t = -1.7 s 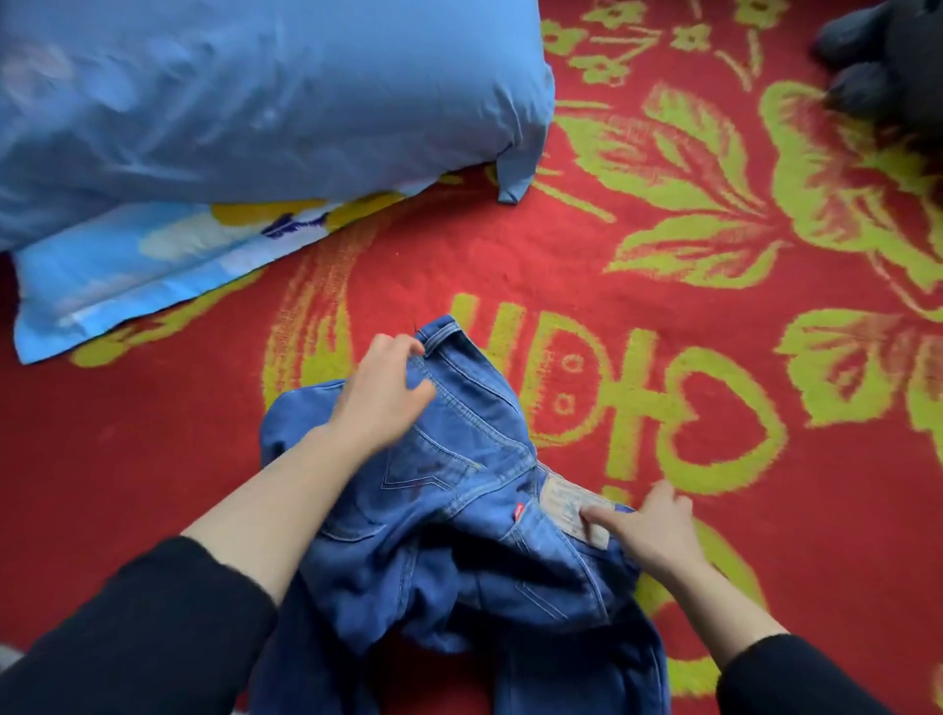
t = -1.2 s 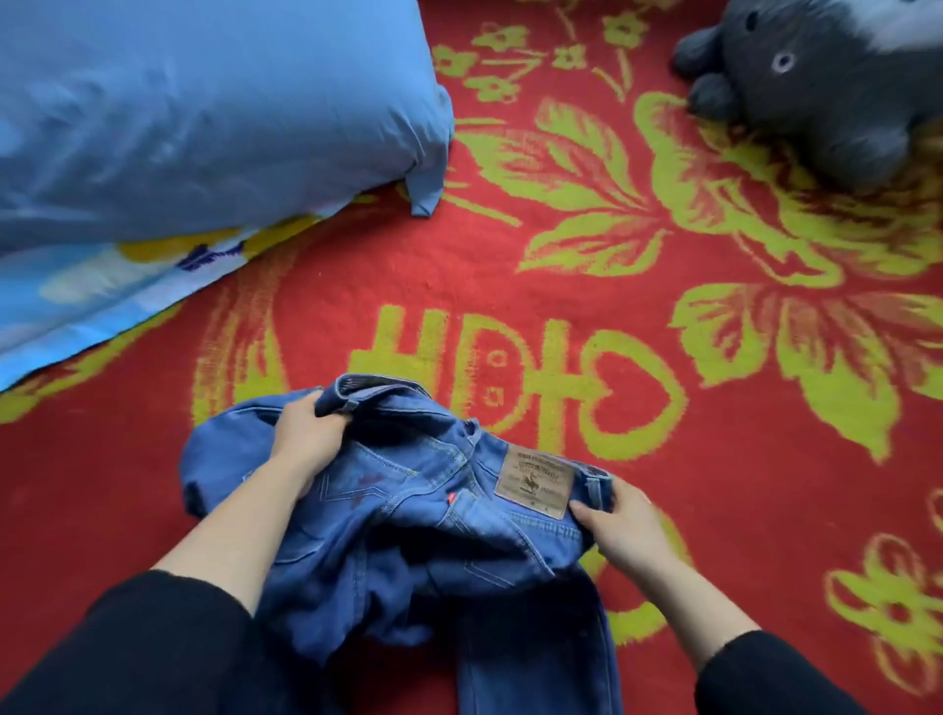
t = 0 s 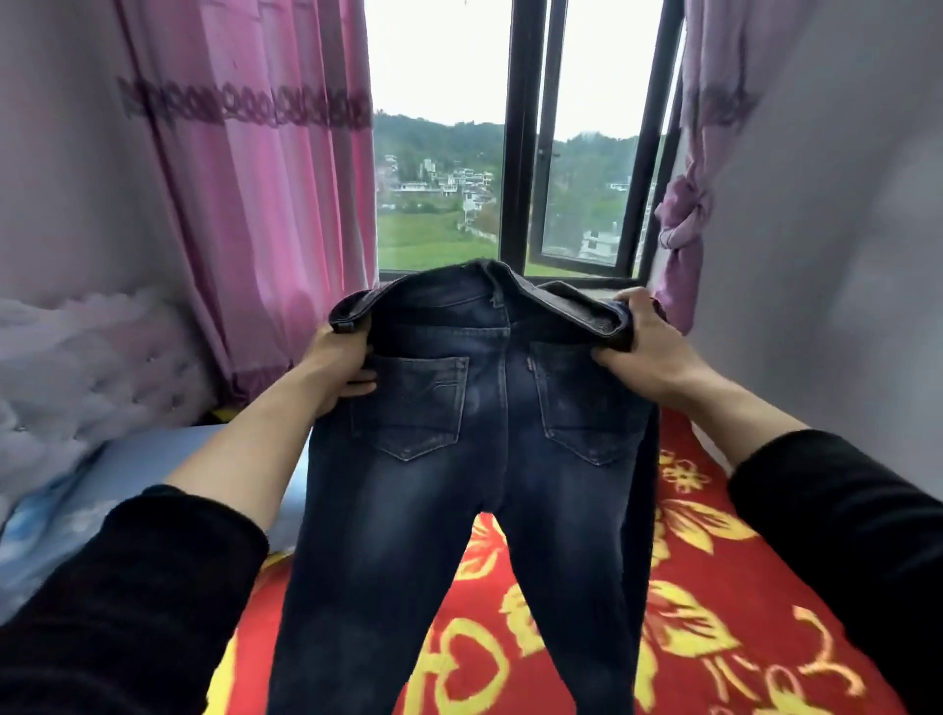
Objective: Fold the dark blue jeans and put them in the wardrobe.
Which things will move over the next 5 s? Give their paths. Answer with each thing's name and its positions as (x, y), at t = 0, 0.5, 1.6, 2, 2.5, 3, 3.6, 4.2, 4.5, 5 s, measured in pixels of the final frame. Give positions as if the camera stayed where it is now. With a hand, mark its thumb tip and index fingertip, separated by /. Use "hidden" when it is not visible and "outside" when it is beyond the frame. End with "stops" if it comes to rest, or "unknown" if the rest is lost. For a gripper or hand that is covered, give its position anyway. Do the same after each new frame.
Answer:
dark blue jeans with leather patch: (479, 479) (510, 266) (526, 699) outside outside outside outside outside outside (448, 713)
left hand: (372, 305)/(375, 326) (420, 164)/(419, 151) outside outside outside outside outside (428, 663)/(441, 662) (383, 675)/(376, 655) (382, 617)/(380, 599)
right hand: (597, 349)/(607, 312) (623, 224)/(640, 159) outside outside outside outside outside (497, 713)/(501, 705) (502, 710)/(504, 711) (434, 574)/(434, 573)

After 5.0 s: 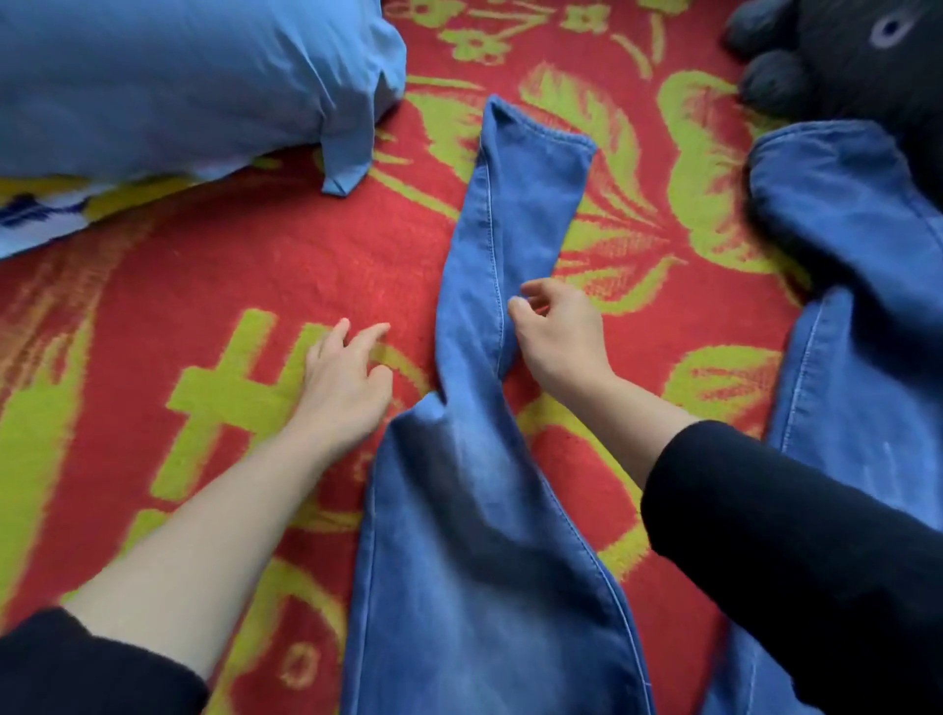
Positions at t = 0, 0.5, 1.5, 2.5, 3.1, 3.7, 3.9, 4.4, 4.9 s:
dark blue jeans with leather patch: (508, 575) (481, 481) (495, 487) outside outside outside outside (499, 685) (522, 603)
left hand: (384, 365)/(387, 323) (388, 354)/(362, 293) (391, 354)/(370, 298) (675, 681)/(617, 584) outside outside outside outside (471, 563)/(427, 483)
right hand: (514, 298)/(513, 293) (449, 221)/(456, 219) (546, 296)/(552, 308) (875, 677)/(872, 671) outside outside outside outside/(444, 643) (686, 430)/(699, 430)

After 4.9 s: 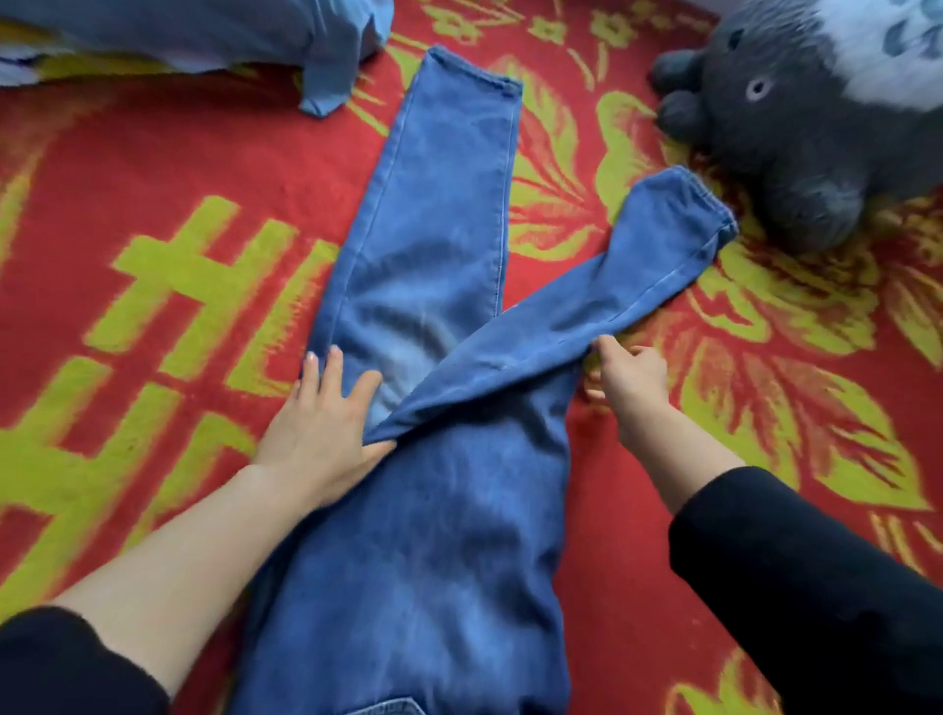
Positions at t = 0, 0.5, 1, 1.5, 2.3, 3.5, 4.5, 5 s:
dark blue jeans with leather patch: (442, 472) (451, 424) (438, 337) (434, 332) (419, 382) (408, 574) outside (432, 559)
left hand: (403, 431)/(370, 370) (316, 282)/(281, 239) (285, 255)/(272, 211) (283, 258)/(274, 212) (275, 328)/(280, 281) outside outside (302, 406)/(289, 400)
right hand: (587, 337)/(598, 351) (587, 197)/(596, 195) (381, 106)/(410, 131) (411, 117)/(423, 121) (339, 362)/(337, 372) outside outside (546, 490)/(555, 492)

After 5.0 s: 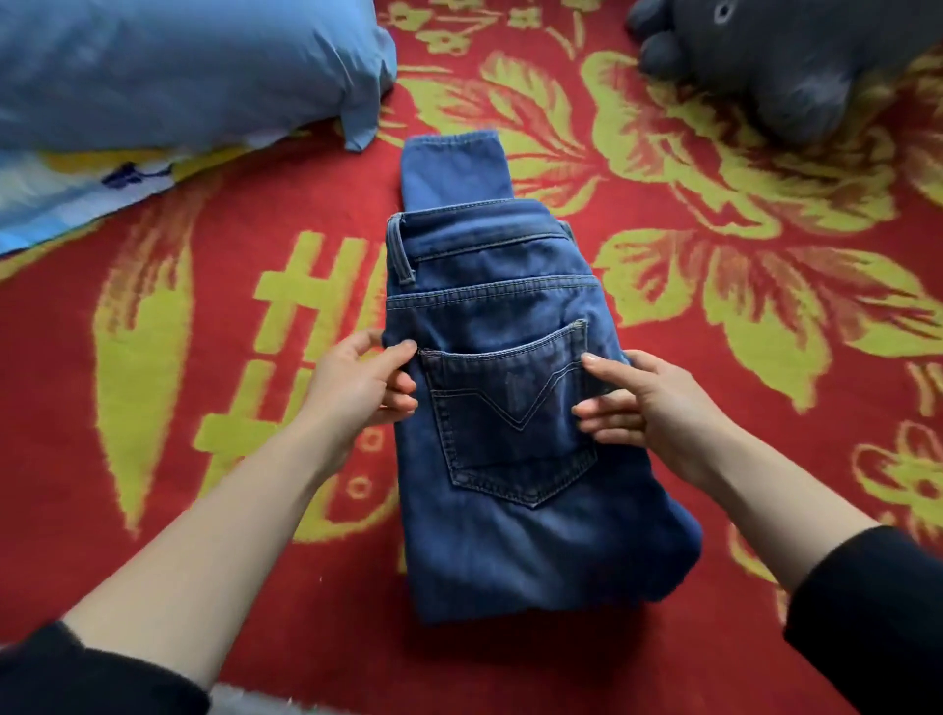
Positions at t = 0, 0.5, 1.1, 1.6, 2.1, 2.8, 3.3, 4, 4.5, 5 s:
dark blue jeans with leather patch: (516, 420) (495, 297) (492, 308) (495, 301) (545, 460) (553, 469) (542, 460) (553, 527) (586, 710) outside
left hand: (413, 338)/(404, 338) (399, 165)/(397, 150) (497, 458)/(496, 405) (471, 464)/(488, 401) (537, 605)/(523, 608) (489, 406)/(500, 410) (461, 360)/(469, 321) (496, 446)/(490, 396) (499, 650)/(468, 611) outside
right hand: (581, 358)/(591, 363) (522, 191)/(537, 190) (550, 475)/(550, 416) (559, 437)/(545, 411) (617, 555)/(631, 548) (593, 411)/(611, 390) (542, 363)/(550, 339) (554, 454)/(535, 414) (548, 625)/(526, 580) outside

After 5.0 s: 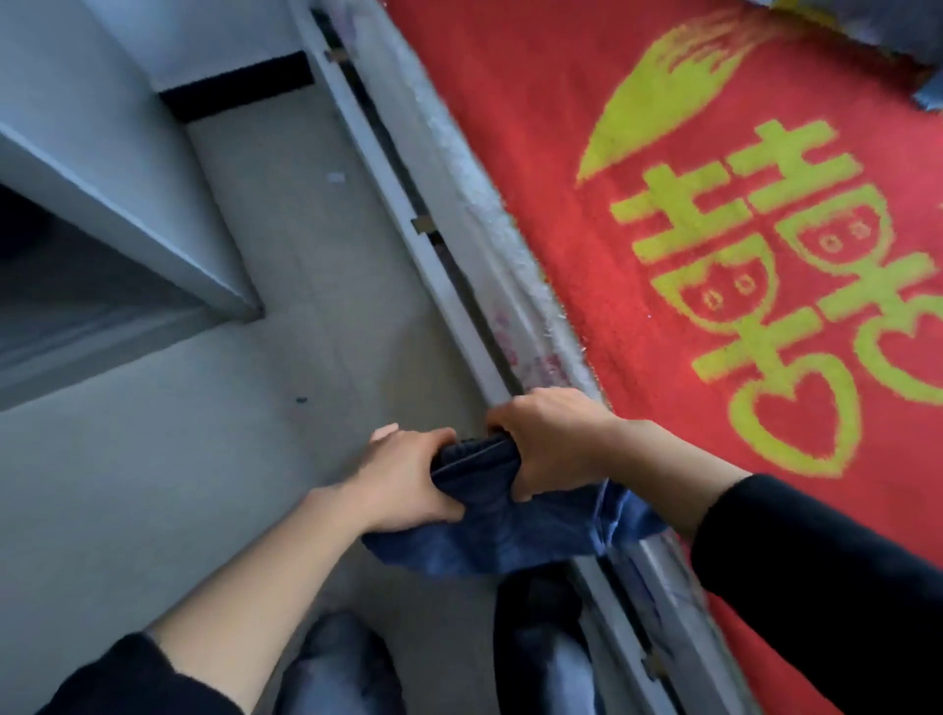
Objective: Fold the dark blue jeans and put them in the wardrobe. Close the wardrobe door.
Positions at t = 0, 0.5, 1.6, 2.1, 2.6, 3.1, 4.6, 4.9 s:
dark blue jeans with leather patch: (501, 516) outside outside (16, 266) outside outside hidden hidden
left hand: (466, 512)/(455, 468) outside outside outside/(3, 300) outside unknown
right hand: (514, 494)/(504, 449) (23, 494)/outside (16, 269)/outside (54, 300)/(25, 278) outside unknown

